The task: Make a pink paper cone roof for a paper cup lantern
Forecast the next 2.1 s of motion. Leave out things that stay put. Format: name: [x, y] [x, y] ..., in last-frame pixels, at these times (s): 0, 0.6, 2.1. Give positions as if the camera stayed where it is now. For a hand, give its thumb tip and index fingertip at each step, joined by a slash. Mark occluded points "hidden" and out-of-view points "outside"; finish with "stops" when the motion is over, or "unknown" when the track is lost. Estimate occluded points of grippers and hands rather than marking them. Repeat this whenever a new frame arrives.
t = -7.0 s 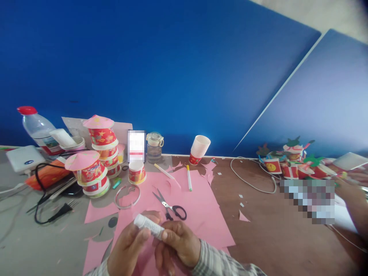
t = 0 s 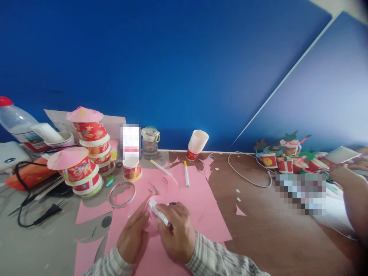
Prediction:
white glue stick: [160, 214] [168, 210] [170, 203]
left hand: [152, 217]/[149, 208] [147, 208]/[150, 198] [143, 207]/[148, 193]
right hand: [159, 217]/[155, 206] [166, 213]/[164, 202] [169, 206]/[167, 196]

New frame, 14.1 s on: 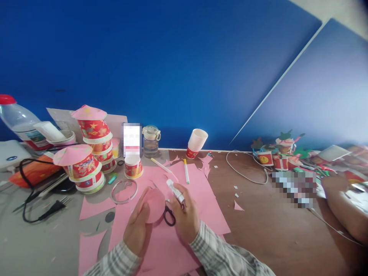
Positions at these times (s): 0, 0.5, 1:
pink paper circle: [154, 205] [161, 209] [160, 211]

